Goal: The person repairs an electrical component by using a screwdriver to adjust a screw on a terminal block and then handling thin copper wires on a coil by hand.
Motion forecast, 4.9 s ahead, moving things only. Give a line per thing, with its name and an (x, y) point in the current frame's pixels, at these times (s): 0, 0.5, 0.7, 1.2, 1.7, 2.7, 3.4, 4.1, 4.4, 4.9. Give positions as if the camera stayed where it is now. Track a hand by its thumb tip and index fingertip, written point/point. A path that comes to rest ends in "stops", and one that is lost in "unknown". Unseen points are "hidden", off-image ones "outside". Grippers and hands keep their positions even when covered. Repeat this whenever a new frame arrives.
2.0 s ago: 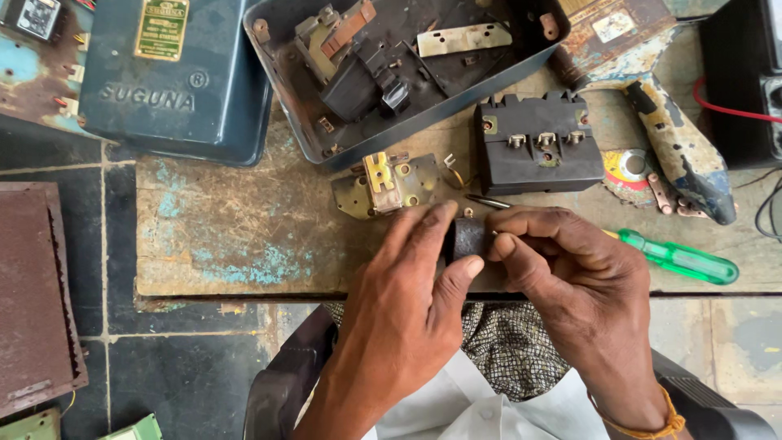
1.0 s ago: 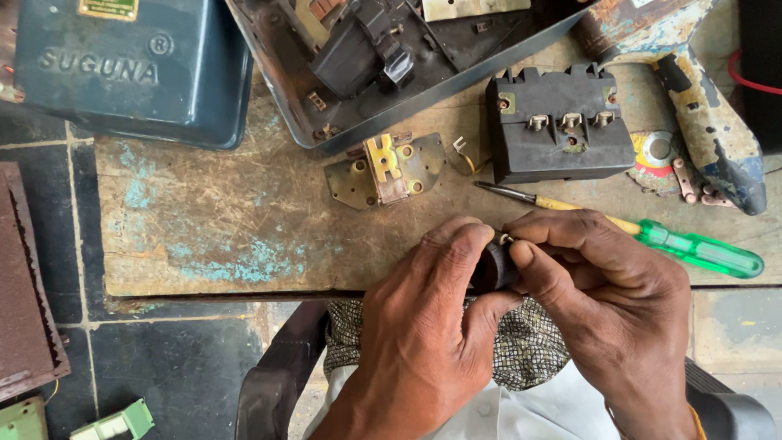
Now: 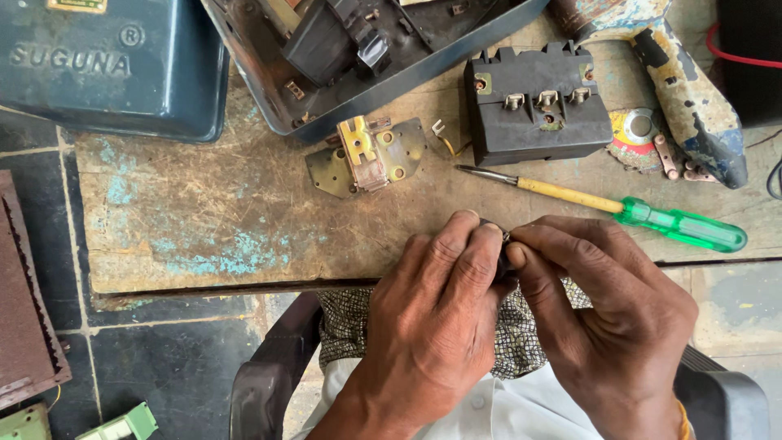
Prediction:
small metal screw: (506, 237) (510, 246) (511, 247) (520, 240) (519, 248) (522, 248) (523, 248) (517, 245) (518, 247) (507, 247)
left hand: (493, 281)/(491, 226) (501, 276)/(492, 222) (502, 281)/(497, 228) (510, 288)/(508, 222) (499, 273)/(506, 228) (505, 273)/(511, 240) (506, 273)/(505, 246) (502, 275)/(503, 240) (503, 274)/(504, 239) (498, 270)/(503, 226)
right hand: (518, 251)/(530, 227) (524, 256)/(534, 237) (522, 258)/(533, 239) (529, 248)/(538, 231) (526, 253)/(538, 240) (530, 255)/(544, 239) (530, 256)/(548, 242) (523, 249)/(540, 234) (522, 256)/(544, 241) (518, 238)/(535, 225)

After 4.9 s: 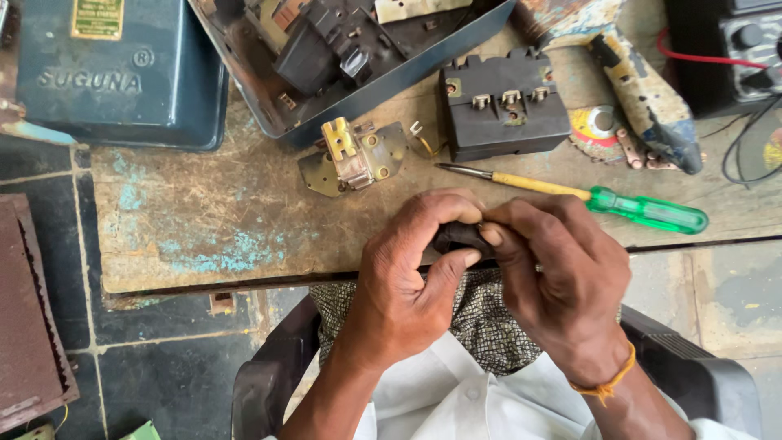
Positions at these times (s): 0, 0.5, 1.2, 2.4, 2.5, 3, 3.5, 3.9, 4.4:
black cylindrical coil: (462, 240) (461, 257) (441, 247) (449, 244) (448, 239) (450, 239) (454, 249) (449, 261) (450, 254)
green-handled screwdriver with yellow shaft: (577, 193) (601, 211) (612, 296) (616, 285) (615, 281) (628, 294) (624, 282) (624, 268) (642, 282)
small metal screw: (477, 231) (464, 229) (449, 222) (462, 197) (462, 192) (467, 207) (469, 194) (465, 192) (465, 214)
left hand: (472, 253)/(471, 210) (461, 279)/(483, 226) (461, 249)/(466, 211) (469, 249)/(475, 223) (470, 250)/(474, 214) (473, 253)/(476, 215) (468, 261)/(480, 226) (469, 264)/(475, 245) (469, 259)/(472, 230)
right hand: (490, 225)/(502, 211) (597, 235)/(620, 203) (638, 355)/(641, 303) (636, 328)/(639, 289) (634, 345)/(657, 282) (644, 354)/(690, 312) (657, 324)/(662, 291) (640, 331)/(675, 282) (656, 356)/(695, 318)

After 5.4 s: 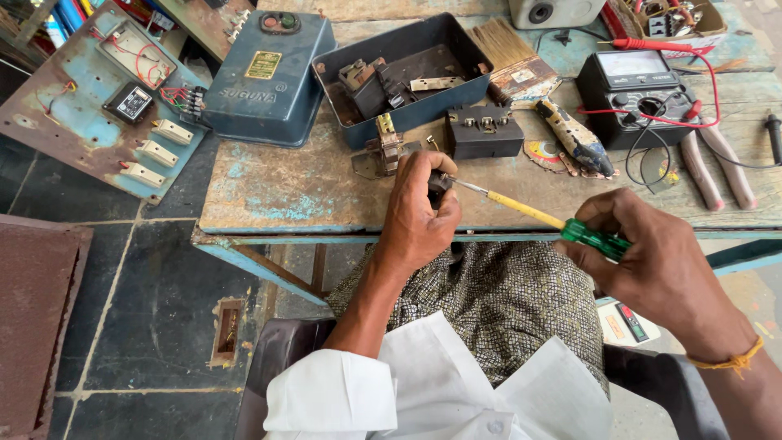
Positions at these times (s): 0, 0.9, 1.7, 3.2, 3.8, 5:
black cylindrical coil: (437, 186) (439, 186) (436, 187) (406, 196) (406, 202) (417, 203)
green-handled screwdriver with yellow shaft: (547, 219) (545, 220) (579, 182) (483, 234) (505, 236) (526, 242)
left hand: (450, 195)/(448, 169) (447, 195)/(449, 170) (441, 184)/(444, 162) (396, 182)/(404, 168) (397, 192)/(410, 180) (421, 197)/(431, 182)
right hand: (563, 246)/(582, 222) (561, 248)/(566, 224) (601, 217)/(597, 199) (502, 269)/(502, 235) (539, 262)/(523, 235) (552, 269)/(552, 240)

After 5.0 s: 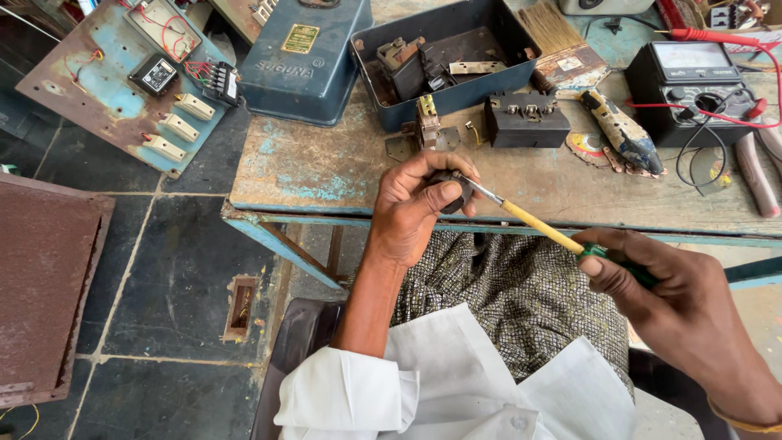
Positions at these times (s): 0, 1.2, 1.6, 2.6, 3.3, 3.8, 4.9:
black cylindrical coil: (450, 192) (455, 196) (451, 196) (449, 190) (477, 194) (482, 195) (477, 200)
green-handled screwdriver with yellow shaft: (560, 238) (578, 229) (573, 227) (572, 197) (570, 170) stops
left hand: (456, 185)/(466, 171) (465, 191)/(472, 178) (464, 190)/(470, 179) (458, 182)/(463, 173) (507, 205)/(498, 175) (513, 210)/(497, 181) (501, 205)/(505, 187)
right hand: (585, 268)/(585, 238) (590, 263)/(612, 225) (590, 258)/(614, 214) (575, 226)/(611, 208) (512, 200)/(511, 182) (516, 206)/(517, 184) (520, 207)/(510, 188)

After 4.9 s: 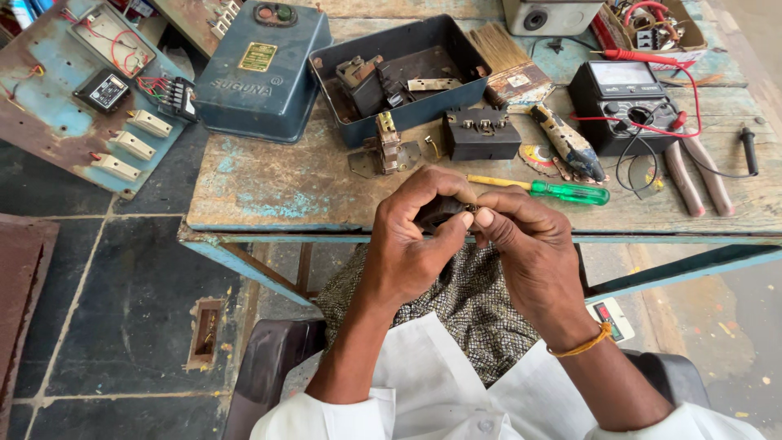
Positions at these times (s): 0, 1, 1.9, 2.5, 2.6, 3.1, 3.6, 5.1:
black cylindrical coil: (442, 214) (443, 214) (469, 229) (477, 227) (480, 227) (485, 224) (487, 230) (478, 227)
left hand: (465, 217)/(468, 200) (459, 216)/(459, 204) (484, 237)/(485, 219) (503, 246)/(491, 212) (505, 248)/(495, 211) (503, 246)/(499, 199) (502, 247)/(506, 208) (504, 245)/(491, 210)
right hand: (483, 219)/(473, 201) (510, 206)/(510, 193) (503, 228)/(487, 227) (531, 232)/(519, 217) (527, 235)/(517, 221) (518, 244)/(515, 225) (523, 242)/(515, 223) (534, 229)/(521, 216)

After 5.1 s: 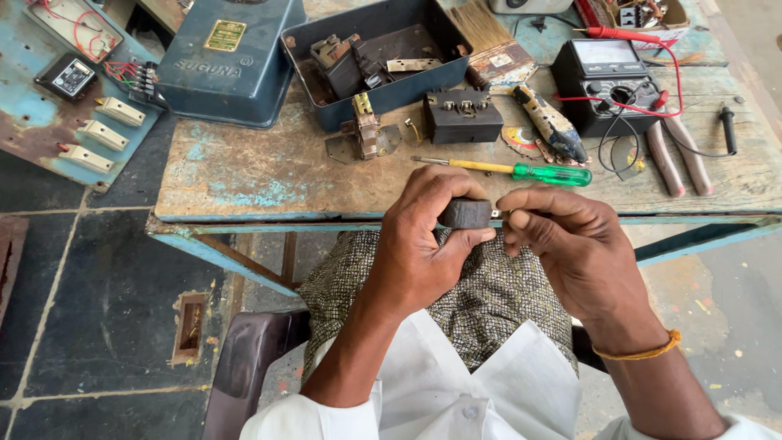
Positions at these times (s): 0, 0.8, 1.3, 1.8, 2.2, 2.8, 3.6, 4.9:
black cylindrical coil: (467, 214) (475, 219) (476, 214) (473, 216) (472, 216) (470, 215) (475, 217) (451, 209)
right hand: (523, 216)/(510, 203) (517, 213)/(508, 202) (513, 217)/(504, 198) (507, 222)/(502, 196) (506, 221)/(502, 201) (505, 222)/(499, 202) (502, 225)/(503, 209) (525, 207)/(520, 184)

